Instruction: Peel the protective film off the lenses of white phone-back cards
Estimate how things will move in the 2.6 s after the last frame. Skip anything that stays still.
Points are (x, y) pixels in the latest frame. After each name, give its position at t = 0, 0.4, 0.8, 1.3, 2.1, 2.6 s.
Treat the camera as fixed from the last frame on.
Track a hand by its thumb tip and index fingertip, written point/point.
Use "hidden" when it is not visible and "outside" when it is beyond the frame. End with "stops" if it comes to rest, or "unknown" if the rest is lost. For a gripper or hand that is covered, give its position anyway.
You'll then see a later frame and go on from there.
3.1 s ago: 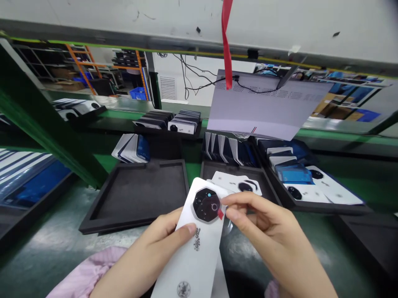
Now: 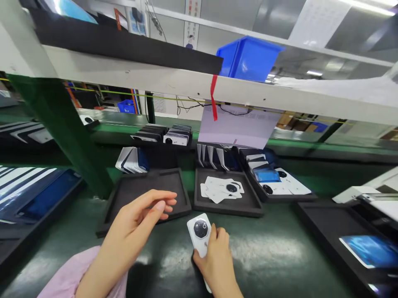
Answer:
white phone-back card: (202, 246) (207, 254) (209, 265) (206, 270) (207, 275) (206, 279)
left hand: (165, 198)/(174, 198) (209, 237)/(212, 249) (210, 250)/(216, 246) (207, 262)/(214, 243) (211, 263)/(221, 258) (207, 270)/(218, 251)
right hand: (204, 248)/(211, 225) (209, 252)/(216, 223) (214, 240)/(212, 227) (214, 239)/(212, 235) (214, 242)/(213, 239) (215, 239)/(213, 238)

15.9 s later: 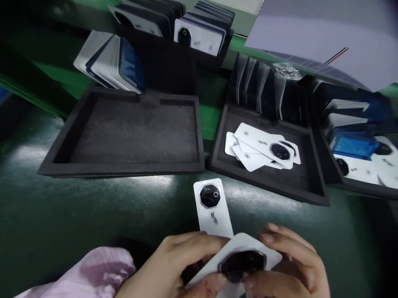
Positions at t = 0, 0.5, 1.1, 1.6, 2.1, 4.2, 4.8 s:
white phone-back card: (229, 280) (228, 284) (225, 288) (228, 289) (232, 292) outside (217, 263)
left hand: (253, 285)/(246, 219) (221, 292)/(222, 240) (227, 280)/(232, 234) (235, 271)/(240, 225) (233, 279)/(235, 232) (251, 287)/(255, 277) (222, 241)/(217, 219)

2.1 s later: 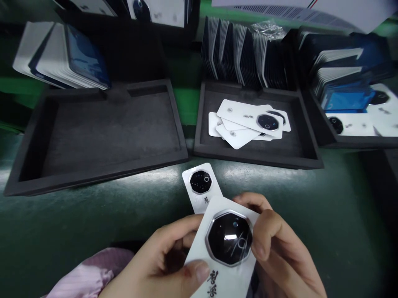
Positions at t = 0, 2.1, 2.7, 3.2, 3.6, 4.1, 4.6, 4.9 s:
white phone-back card: (215, 273) (229, 282) (203, 246) (258, 119) (256, 115) hidden hidden hidden
stack of white phone-back cards: (248, 123) (248, 123) (248, 123) (248, 123) (248, 123) (250, 133) (266, 108) (264, 121)
left hand: (215, 260)/(219, 213) (233, 265)/(240, 254) (203, 225)/(201, 204) (192, 216)/(200, 201) (206, 217)/(211, 201) (230, 163)/(236, 172) (242, 113)/(224, 73) (249, 124)/(248, 104)
right hand: (255, 236)/(264, 263) (243, 258)/(245, 260) (219, 233)/(220, 247) (273, 120)/(266, 126) (276, 117)/(273, 105) (251, 124)/(249, 117) (261, 122)/(257, 108) (275, 130)/(278, 109)

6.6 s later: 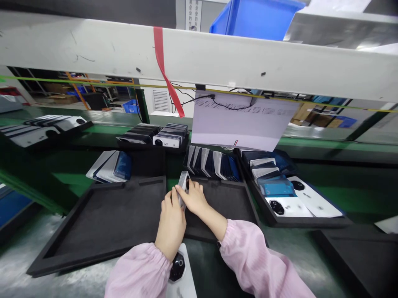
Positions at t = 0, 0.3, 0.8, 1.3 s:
white phone-back card: (182, 283) (182, 283) outside outside
stack of white phone-back cards: (183, 187) (182, 194) (180, 197) (180, 197)
left hand: (181, 204)/(182, 189) (180, 202)/(177, 189) outside/(166, 276) outside/(183, 291)
right hand: (178, 187)/(184, 180) (182, 194)/(186, 185) outside/(188, 278) outside/(201, 271)

